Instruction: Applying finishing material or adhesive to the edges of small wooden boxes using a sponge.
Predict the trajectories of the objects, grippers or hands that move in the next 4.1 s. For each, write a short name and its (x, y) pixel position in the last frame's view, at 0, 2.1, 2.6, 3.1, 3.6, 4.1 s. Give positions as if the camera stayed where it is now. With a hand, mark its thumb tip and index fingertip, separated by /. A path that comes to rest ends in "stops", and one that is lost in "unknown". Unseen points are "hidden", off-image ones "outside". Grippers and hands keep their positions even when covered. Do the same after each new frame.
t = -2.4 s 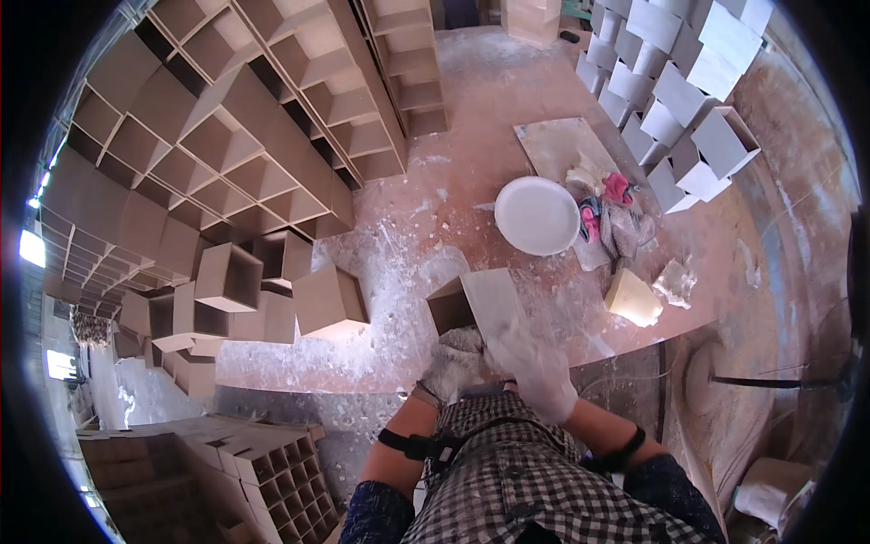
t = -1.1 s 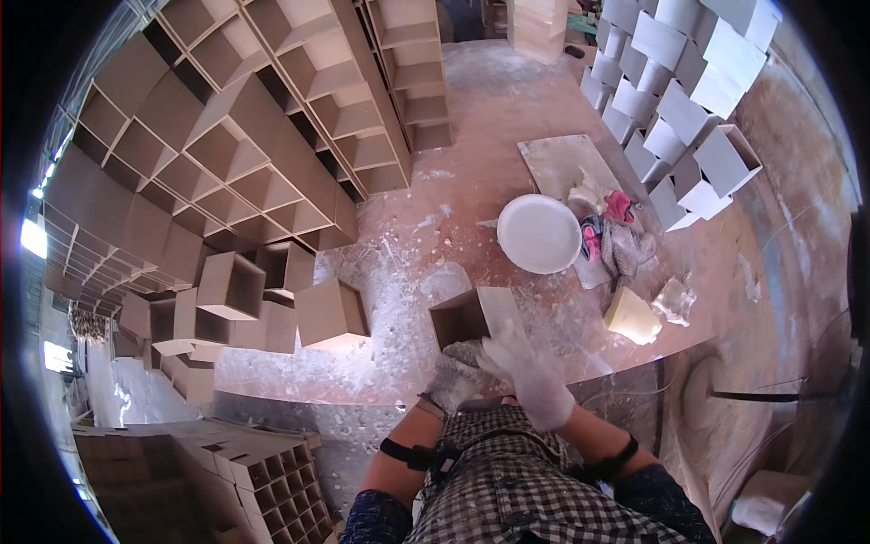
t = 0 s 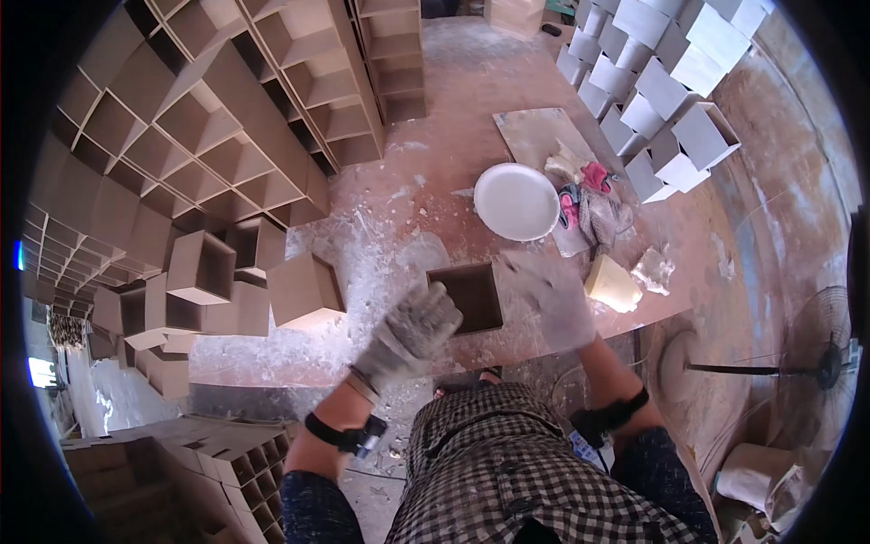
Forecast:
paste-soaked whitish sponge: (515, 276) (505, 269) (513, 316) (488, 364) (522, 290) (475, 366)
left hand: (443, 346)/(453, 318) (476, 341)/(470, 311) (459, 347)/(462, 316) (442, 336)/(441, 325) (471, 326)/(467, 317) (463, 328)/(479, 304)
right hand: (530, 292)/(511, 266) (501, 272)/(500, 251) (503, 327)/(492, 303) (491, 372)/(486, 344) (520, 300)/(511, 279) (487, 366)/(478, 350)

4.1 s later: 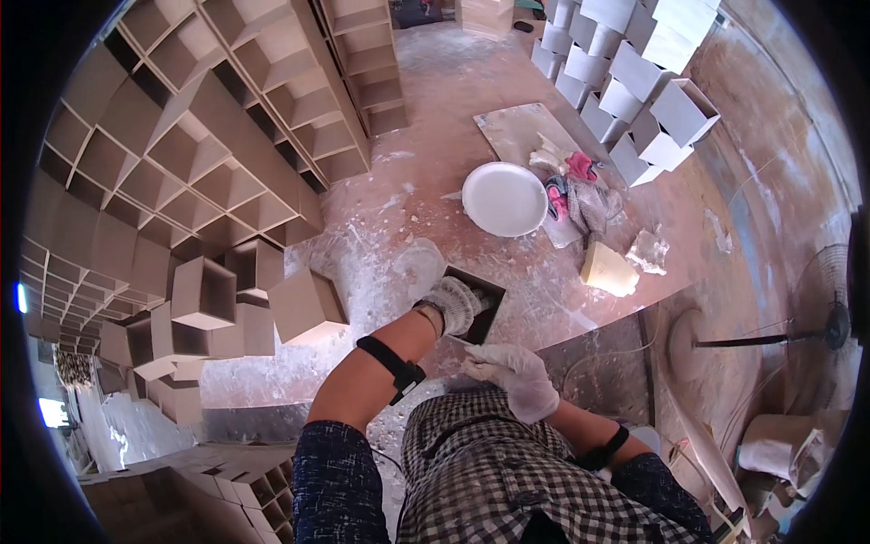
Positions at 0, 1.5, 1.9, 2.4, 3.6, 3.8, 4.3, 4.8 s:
small open wooden box: (473, 303) (443, 298) (432, 282) (443, 292) (448, 297) (442, 304) (448, 303) (448, 299)
paste-soaked whitish sponge: (478, 363) (559, 337) (557, 330) (545, 315) (484, 244) (491, 302) (487, 294) (471, 254)
left hand: (465, 329)/(479, 305) (459, 299)/(449, 288) (421, 265)/(431, 264) (432, 279)/(443, 271) (448, 288)/(452, 279) (449, 309)/(445, 296) (452, 304)/(453, 291) (459, 286)/(462, 277)
right hand: (491, 362)/(481, 348) (555, 349)/(557, 324) (550, 347)/(550, 321) (537, 319)/(538, 299) (481, 250)/(474, 237) (487, 307)/(483, 285) (490, 304)/(484, 287) (473, 269)/(464, 254)

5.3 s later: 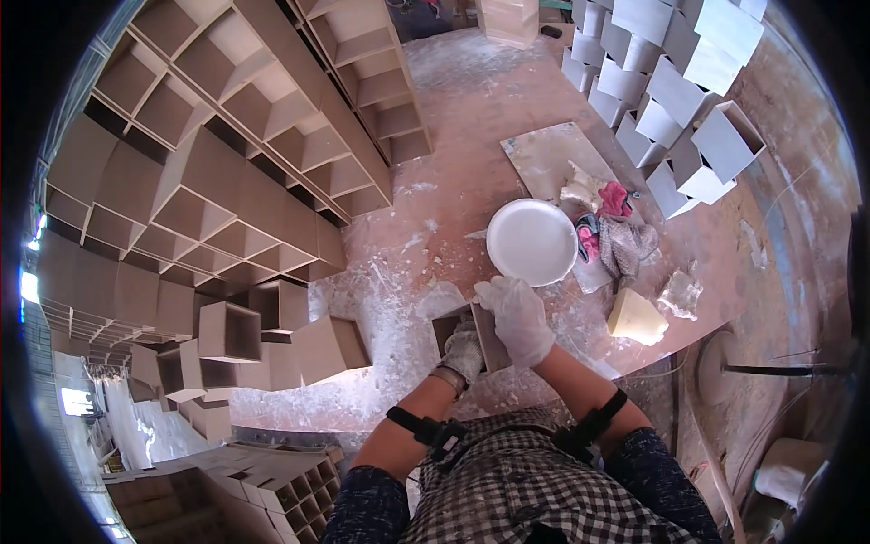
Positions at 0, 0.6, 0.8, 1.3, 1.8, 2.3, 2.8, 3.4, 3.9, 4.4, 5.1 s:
paste-soaked whitish sponge: (489, 294) (487, 375) (468, 301) (531, 304) (544, 360) (521, 391) (489, 308) (524, 305) (501, 283) (494, 352) (540, 378)
left hand: (501, 348)/(494, 321) (491, 351)/(488, 333) (497, 343)/(493, 326) (490, 339)/(484, 324) (461, 324)/(471, 316) (483, 336)/(481, 319) (482, 335)/(484, 322) (482, 324)/(483, 309) (483, 323)/(480, 314) (487, 332)/(485, 315) (479, 319)/(488, 313)
right hand: (489, 315)/(484, 300) (488, 382)/(477, 370) (472, 317)/(463, 305) (532, 319)/(524, 306) (534, 369)/(534, 356) (522, 400)/(516, 384) (498, 318)/(485, 314) (523, 311)/(517, 302) (492, 287)/(487, 283) (480, 370)/(477, 348) (520, 384)/(522, 376)

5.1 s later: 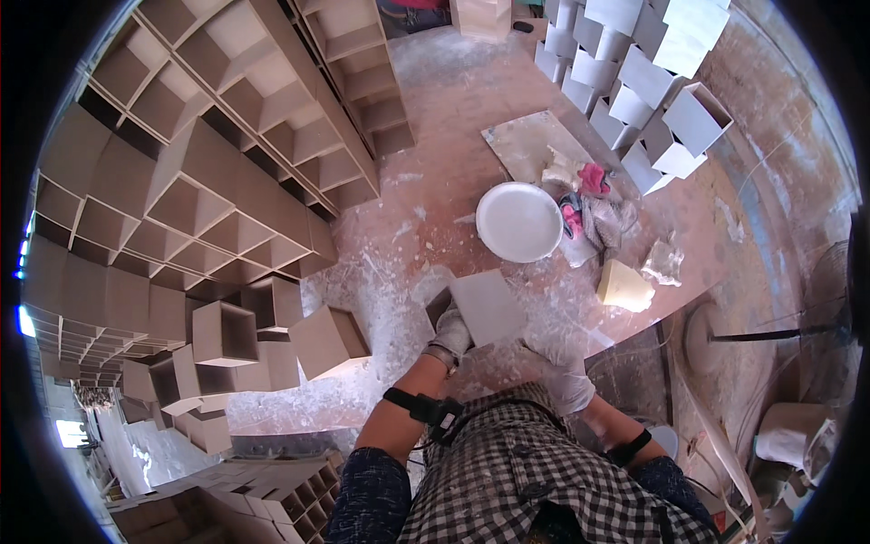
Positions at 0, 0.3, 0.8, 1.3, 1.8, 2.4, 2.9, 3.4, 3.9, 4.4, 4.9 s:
small open wooden box: (477, 309) (468, 325) (457, 302) (458, 307) (467, 305) (472, 305) (469, 306) (483, 301) (469, 309) (463, 309) (485, 301)
paste-soaked whitish sponge: (541, 348) (513, 327) (489, 318) (491, 320) (486, 315) (487, 257) (467, 261) (486, 249) (456, 276) (452, 287) (511, 249)
left hand: (473, 300)/(480, 295) (474, 310)/(476, 298) (453, 291)/(459, 286) (450, 294)/(456, 292) (468, 292)/(473, 287) (471, 295)/(475, 289) (470, 290)/(473, 286) (509, 297)/(497, 281) (490, 303)/(482, 286) (486, 300)/(479, 289) (476, 291)/(475, 289)
right hand: (522, 355)/(523, 347) (507, 323)/(507, 325) (491, 319)/(491, 309) (489, 323)/(487, 319) (494, 319)/(493, 315) (481, 272)/(483, 271) (478, 271)/(468, 265) (490, 259)/(484, 256) (472, 289)/(461, 276) (471, 293)/(462, 286) (491, 265)/(488, 263)

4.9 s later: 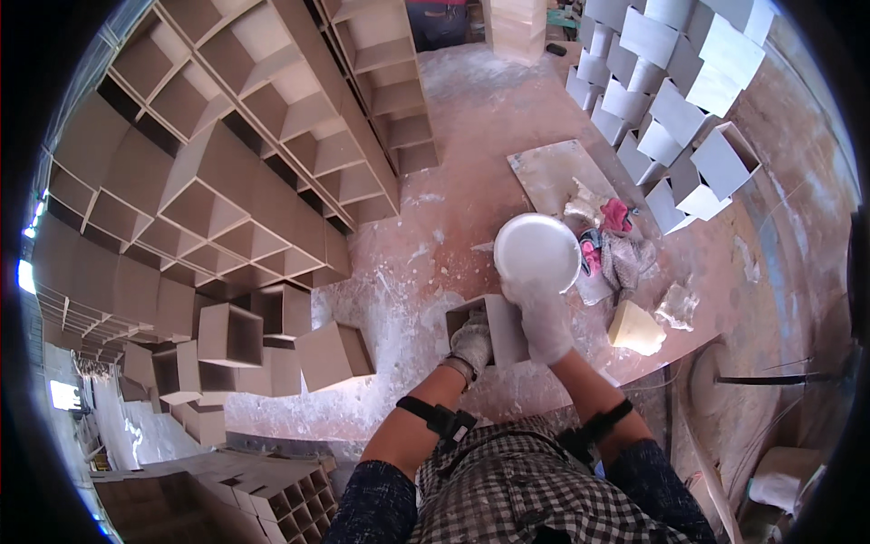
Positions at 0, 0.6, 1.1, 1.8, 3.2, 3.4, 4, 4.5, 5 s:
small open wooden box: (489, 330) (468, 335) (475, 333) (473, 331) (472, 327) (474, 328) (473, 331) (481, 326) (464, 356)
paste-soaked whitish sponge: (519, 283) (512, 358) (508, 314) (515, 372) (534, 335) (505, 286) (494, 290) (547, 392) (528, 350)
left hand: (480, 320)/(480, 317) (467, 328)/(468, 319) (473, 326)/(473, 314) (466, 316)/(475, 316) (468, 319)/(473, 316) (462, 315)/(470, 311) (469, 317)/(474, 312) (481, 322)/(479, 311) (461, 349)/(466, 334)
right hand: (498, 298)/(494, 296) (520, 366)/(507, 354) (515, 328)/(508, 322) (520, 380)/(511, 366) (541, 360)/(524, 335) (516, 299)/(501, 279) (510, 317)/(496, 289) (544, 408)/(529, 387) (517, 353)/(512, 338)

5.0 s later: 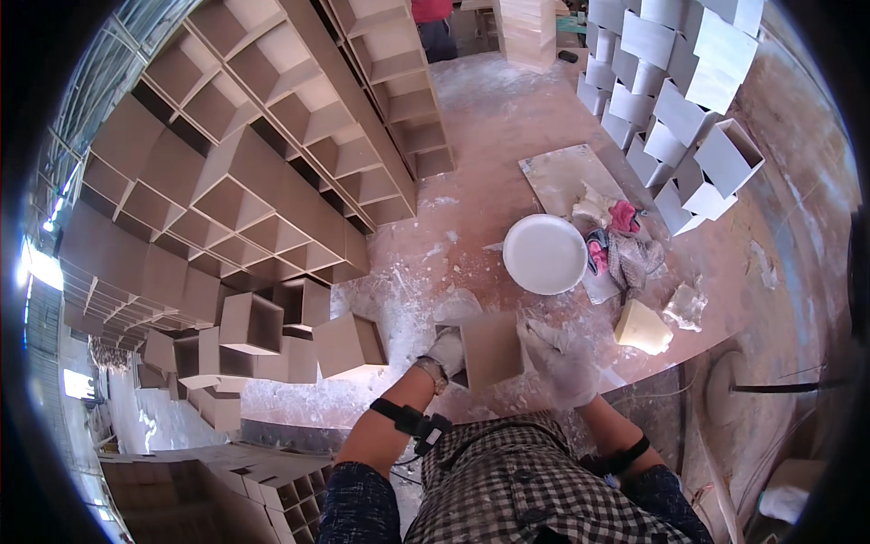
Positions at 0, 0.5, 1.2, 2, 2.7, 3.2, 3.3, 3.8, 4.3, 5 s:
small open wooden box: (483, 350) (488, 330) (486, 332) (486, 330) (505, 343) (506, 340) (509, 337) (508, 338) (504, 339) (499, 340)
paste-soaked whitish sponge: (540, 341) (574, 309) (551, 258) (565, 273) (549, 318) (534, 337) (535, 306) (529, 313) (517, 352) (499, 320)
left hand: (480, 342)/(486, 329) (504, 328)/(495, 314) (500, 331)/(486, 309) (499, 326)/(485, 308) (505, 339)/(499, 326) (515, 343)/(510, 329) (516, 338)/(515, 328) (519, 332)/(518, 329) (511, 349)/(507, 328) (520, 351)/(517, 333)
right hand: (529, 343)/(526, 329) (585, 307)/(569, 284) (546, 262)/(546, 256) (565, 272)/(561, 271) (556, 319)/(544, 293) (539, 346)/(532, 332) (535, 313)/(532, 298) (527, 326)/(526, 313) (523, 368)/(507, 347) (508, 329)/(492, 306)

